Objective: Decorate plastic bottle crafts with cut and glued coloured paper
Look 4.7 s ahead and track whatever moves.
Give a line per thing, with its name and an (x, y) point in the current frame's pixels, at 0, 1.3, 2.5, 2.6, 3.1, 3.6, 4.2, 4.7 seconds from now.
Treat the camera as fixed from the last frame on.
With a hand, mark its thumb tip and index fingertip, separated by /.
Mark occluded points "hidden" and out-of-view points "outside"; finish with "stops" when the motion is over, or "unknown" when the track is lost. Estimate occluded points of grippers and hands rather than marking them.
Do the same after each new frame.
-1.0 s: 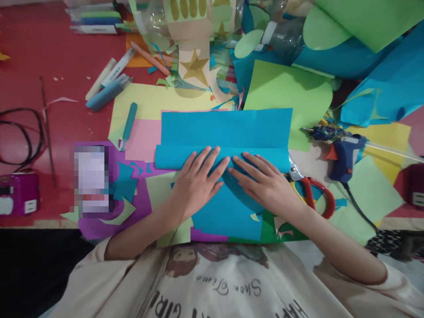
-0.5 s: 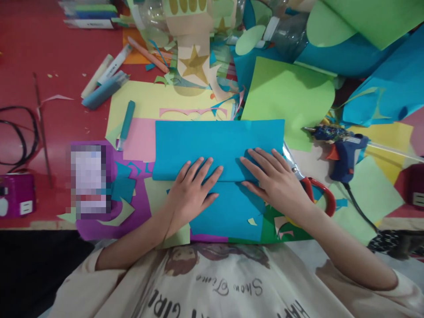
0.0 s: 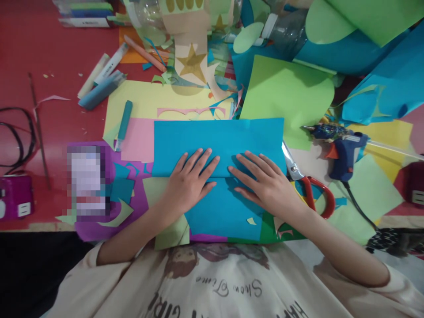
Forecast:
left hand: (214, 181)/(219, 159) (204, 169)/(208, 148) (200, 169)/(202, 147) (201, 170)/(202, 148) (202, 171)/(202, 147) (201, 172)/(207, 154) (187, 192)/(192, 179) (153, 195)/(160, 176)
right hand: (236, 185)/(228, 170) (234, 181)/(228, 165) (215, 190)/(205, 176) (215, 189)/(205, 176) (233, 193)/(225, 177) (270, 194)/(268, 177) (253, 198)/(250, 188) (274, 189)/(262, 179)

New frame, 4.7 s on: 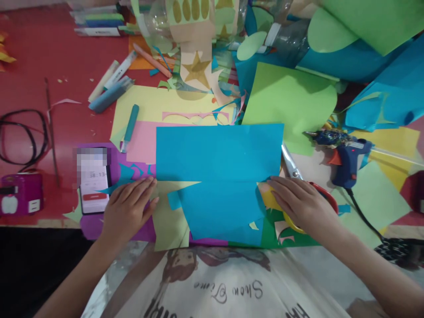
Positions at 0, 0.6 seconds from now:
right hand: (275, 193)/(263, 183) (273, 185)/(265, 183)

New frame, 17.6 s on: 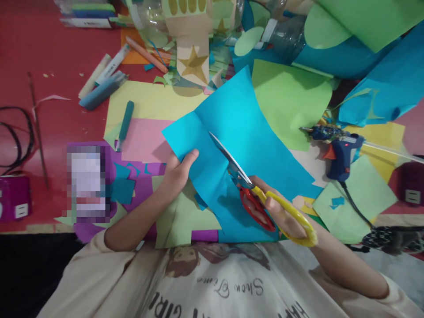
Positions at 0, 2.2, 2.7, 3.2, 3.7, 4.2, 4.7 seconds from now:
blue paper sheet: (235, 141) (240, 145) (240, 145) (244, 142) (261, 140) stops
blue paper offcut strip: hidden hidden hidden hidden (199, 162) (198, 157) (217, 162)
left hand: (199, 149)/(196, 145) (201, 153)/(198, 157) (201, 153)/(201, 151) (203, 155)/(200, 158) (196, 153)/(193, 149) (198, 152)/(195, 160) (215, 162)/(221, 152)

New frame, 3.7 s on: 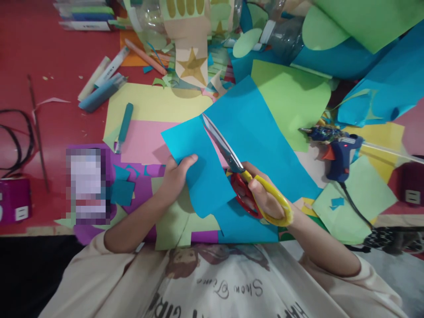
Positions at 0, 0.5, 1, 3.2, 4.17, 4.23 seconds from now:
blue paper sheet: (260, 141) (260, 141) (260, 141) (240, 145) (262, 145) (258, 147)
blue paper offcut strip: (199, 163) (197, 159) (216, 164) (145, 126) stops
red and yellow scissors: (244, 178) (244, 179) (257, 190) stops
dark blue hot glue gun: (339, 148) (339, 148) (342, 147) (368, 166) stops
left hand: (195, 155)/(192, 151) (197, 154)/(195, 162) (214, 163)/(220, 154) (154, 125)/(120, 90) (173, 137)/(187, 122) (184, 139)/(188, 126)
right hand: (249, 179)/(229, 176) (239, 183)/(240, 171) (326, 162)/(351, 158) (277, 162)/(282, 164) unknown

